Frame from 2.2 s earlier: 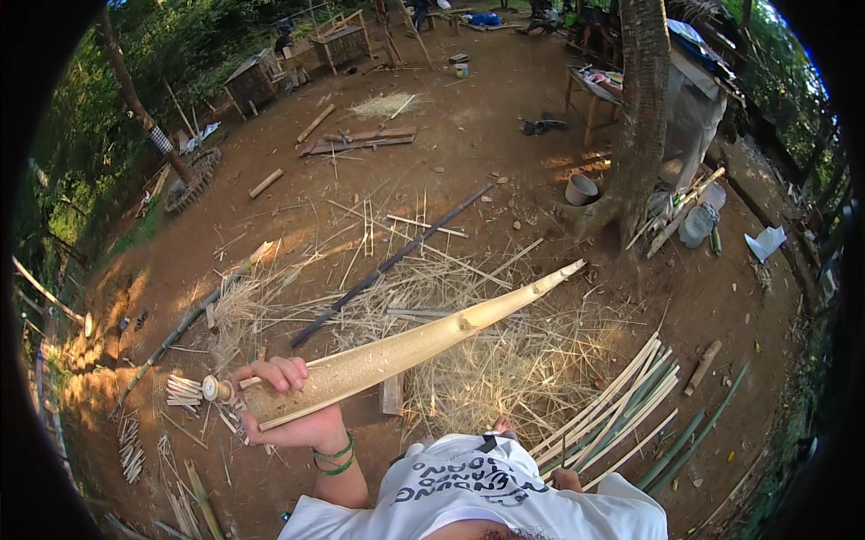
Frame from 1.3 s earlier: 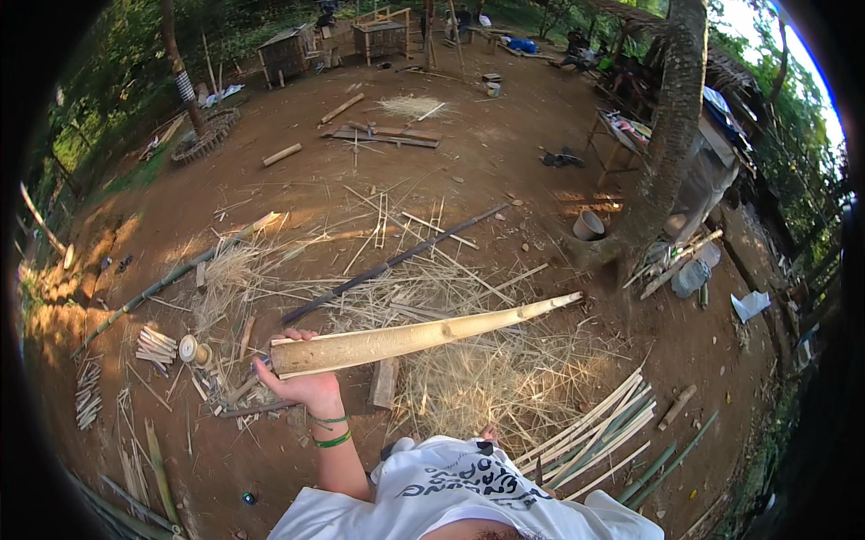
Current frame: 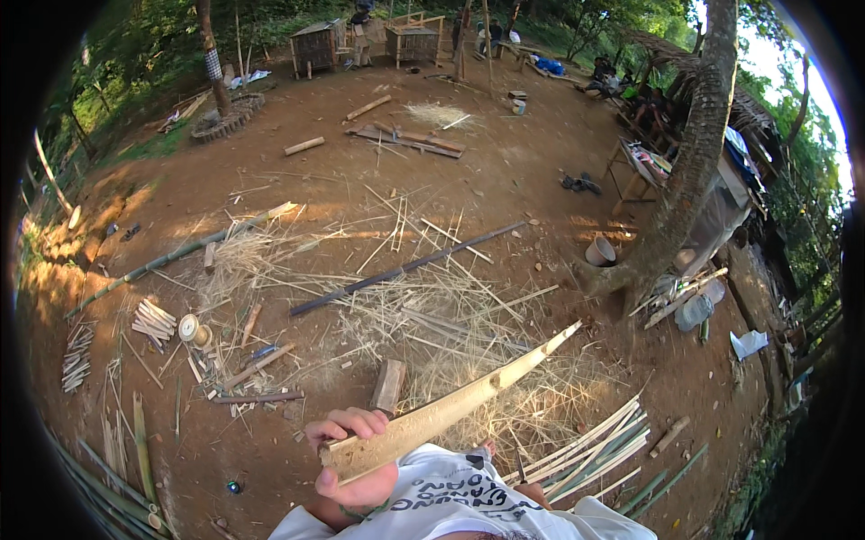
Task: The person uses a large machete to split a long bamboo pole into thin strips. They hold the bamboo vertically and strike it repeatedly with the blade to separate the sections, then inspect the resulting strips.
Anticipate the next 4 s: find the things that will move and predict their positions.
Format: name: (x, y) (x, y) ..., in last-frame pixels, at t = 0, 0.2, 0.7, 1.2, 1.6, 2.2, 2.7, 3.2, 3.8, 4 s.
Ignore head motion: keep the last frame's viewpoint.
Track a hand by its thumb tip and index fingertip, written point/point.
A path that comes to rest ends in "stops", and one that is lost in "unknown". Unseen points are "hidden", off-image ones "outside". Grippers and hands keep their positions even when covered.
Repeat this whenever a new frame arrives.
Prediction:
long split bamboo pole: (443, 412) (444, 413) (438, 423) (436, 427) (439, 427) (442, 426) (437, 429) (428, 427) stops
left hand: (323, 476)/(338, 435) (328, 475)/(342, 433) (330, 481)/(345, 441) (335, 488)/(347, 447) (336, 489)/(348, 447) (337, 491)/(348, 450) (336, 491)/(347, 450) (334, 487)/(345, 448) stops

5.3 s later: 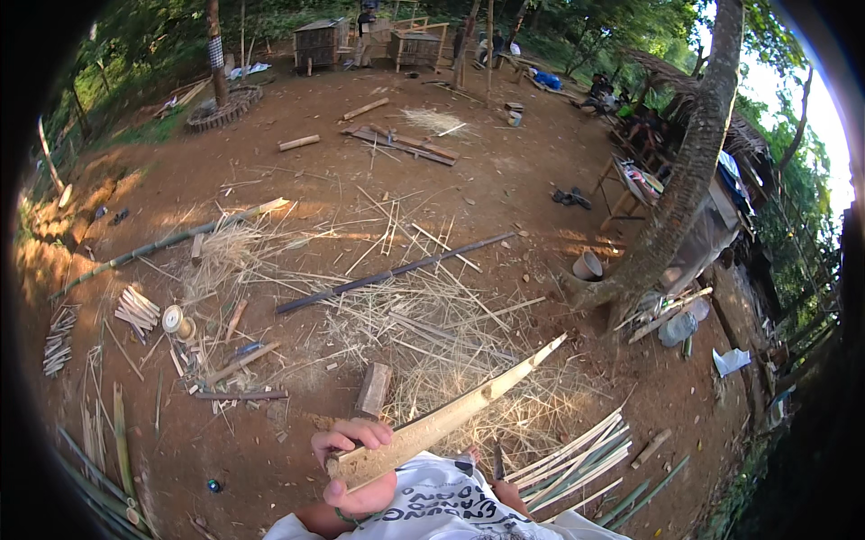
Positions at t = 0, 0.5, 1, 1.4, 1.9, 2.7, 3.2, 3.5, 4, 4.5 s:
long split bamboo pole: (438, 423) (448, 435) (457, 430) (451, 422) (446, 430) (439, 442) (467, 434) (444, 448) (441, 438) (445, 428)
machete with wooden handle: (499, 462) (504, 248) (561, 210) (678, 250) (689, 257) (456, 245) (405, 215) (351, 151) (440, 256) (535, 412)
left hand: (335, 484)/(346, 444) (350, 502)/(358, 458) (330, 492)/(337, 455) (326, 486)/(334, 449) (330, 487)/(342, 450) (333, 496)/(337, 463) (354, 498)/(366, 455) (337, 503)/(343, 468) (337, 492)/(340, 458) (337, 482)/(342, 445)
right hand: (488, 488)/(493, 486) (508, 275)/(520, 292) (550, 202)/(550, 217) (681, 226)/(678, 232) (683, 237)/(679, 240) (461, 273)/(475, 277) (408, 241)/(417, 250) (347, 165)/(354, 176) (444, 291)/(465, 300) (522, 436)/(527, 447)

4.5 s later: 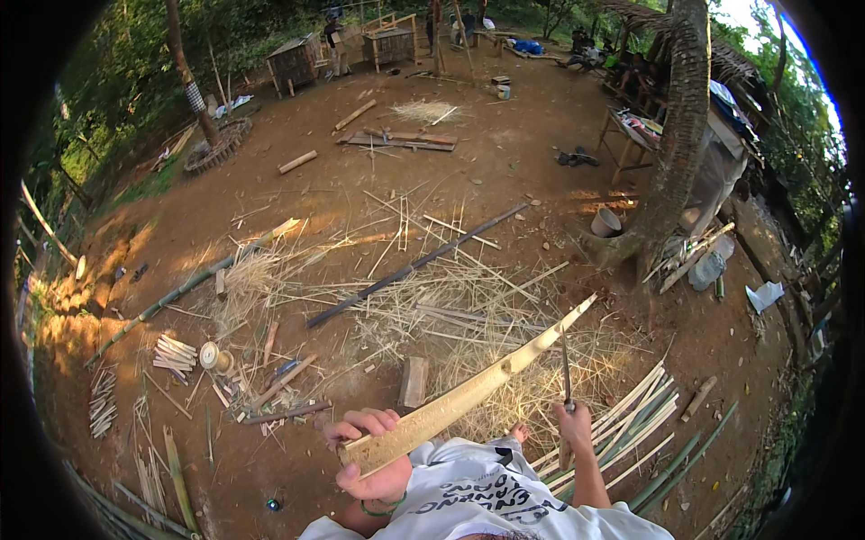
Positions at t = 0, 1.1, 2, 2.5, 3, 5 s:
long split bamboo pole: (451, 404) (442, 395) (445, 396) (445, 396) (454, 424) (431, 392)
machete with wooden handle: (566, 378) (553, 446) (549, 460) (566, 424) (345, 157) (553, 456)
left hand: (352, 467)/(355, 432) (343, 455)/(349, 424) (344, 460)/(347, 425) (341, 456)/(348, 423) (355, 483)/(356, 454) (336, 447)/(342, 417)
right hand: (557, 405)/(564, 415) (545, 457)/(550, 463) (539, 474)/(543, 478) (559, 431)/(564, 438) (359, 189)/(354, 188) (548, 483)/(549, 483)

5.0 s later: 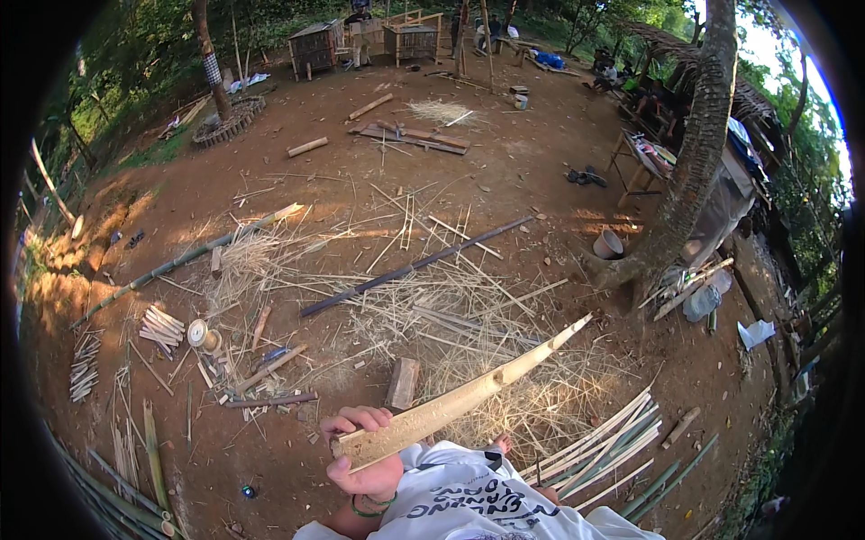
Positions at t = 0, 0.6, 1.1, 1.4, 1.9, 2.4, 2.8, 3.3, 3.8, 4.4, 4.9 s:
long split bamboo pole: (445, 408) (449, 405) (452, 403) (451, 402) (458, 404) (464, 399) (465, 405) (477, 405) (499, 372) (547, 327) (577, 312)
machete with wooden handle: (538, 471) (533, 459) (537, 466) (561, 405) (666, 317) (547, 373) (558, 364) (563, 357) (595, 319) (469, 342) (555, 321)
left hand: (342, 458)/(349, 427) (341, 454)/(347, 424) (341, 454)/(348, 421) (339, 452)/(348, 421) (343, 458)/(351, 424) (344, 447)/(357, 410) (353, 456)/(367, 419) (363, 468)/(390, 439) (428, 423)/(442, 390) (448, 365)/(454, 325) (493, 366)/(491, 319)
right hand: (530, 497)/(531, 497) (525, 478)/(532, 486) (524, 482)/(532, 486) (566, 424)/(566, 433) (650, 339)/(648, 346) (536, 419)/(541, 420) (536, 398)/(537, 396) (541, 375)/(539, 375) (559, 359)/(566, 354) (504, 402)/(515, 394) (548, 370)/(554, 367)

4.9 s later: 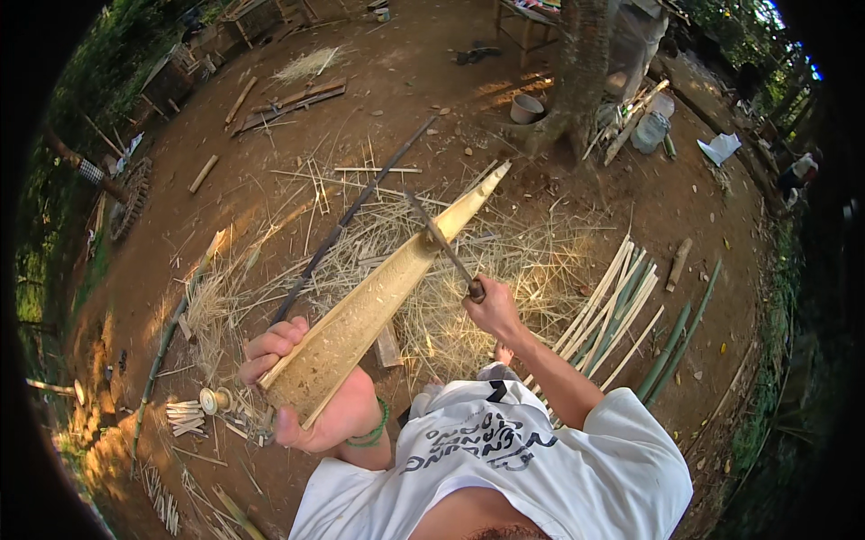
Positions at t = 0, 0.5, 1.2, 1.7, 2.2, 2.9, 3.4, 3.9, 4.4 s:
long split bamboo pole: (383, 288) (441, 256) (457, 247) (459, 236) (476, 204) (480, 188) (519, 160) (535, 194) (519, 194)
machete with wooden handle: (445, 247) (417, 281) (477, 232) (440, 260) (486, 197) (513, 206) (502, 232) (480, 206) (465, 233)
left hand: (278, 420)/(264, 366) (311, 433)/(341, 383) (340, 445)/(349, 400) (350, 445)/(342, 405) (355, 396)/(364, 360) (360, 331)/(376, 300) (487, 241)/(390, 201) (474, 293)/(453, 245) (469, 288)/(451, 247)
right hand: (462, 304)/(467, 296) (475, 328)/(480, 313) (498, 288)/(505, 284) (498, 289)/(498, 284) (517, 247)/(518, 246) (528, 214)/(531, 216) (521, 280)/(526, 275) (512, 268)/(517, 265) (519, 270)/(521, 266)

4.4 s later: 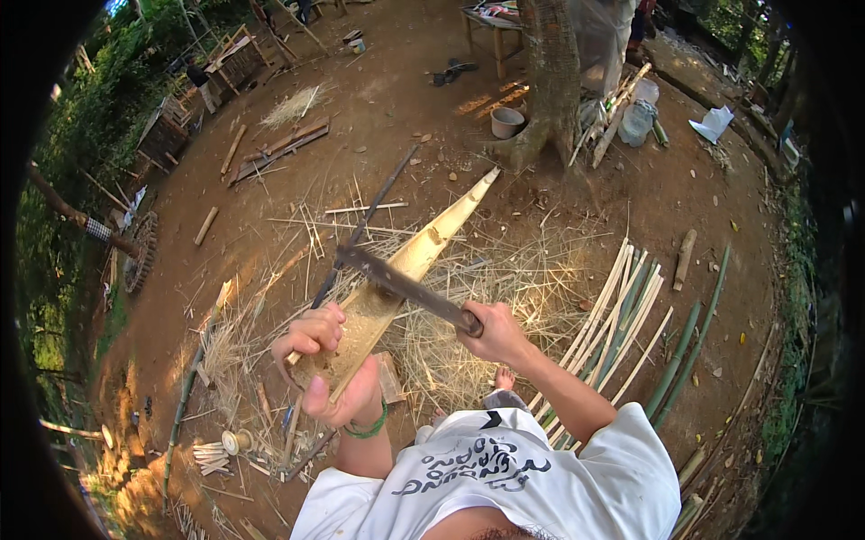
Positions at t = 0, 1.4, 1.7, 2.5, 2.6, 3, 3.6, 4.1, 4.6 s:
long split bamboo pole: (384, 286) (270, 424) (283, 408) (358, 339) (361, 342) (379, 314) (366, 317) (274, 359) (267, 443)
machete with wooden handle: (409, 289) (389, 346) (362, 359) (417, 288) (409, 310) (443, 266) (515, 258) (339, 335) (336, 385)
left hand: (323, 392)/(312, 353) (222, 535)/(197, 480) (210, 520)/(191, 482) outside/(197, 511) outside/(192, 512) outside/(180, 505) outside/(172, 503) (157, 511)/(163, 441) outside/(209, 485)
right hand: (470, 320)/(472, 316) (432, 395)/(444, 388) (421, 396)/(428, 387) (467, 328)/(470, 322) (467, 323)/(471, 316) (485, 287)/(489, 282) (526, 282)/(533, 283) (407, 398)/(416, 387) (403, 432)/(412, 422)

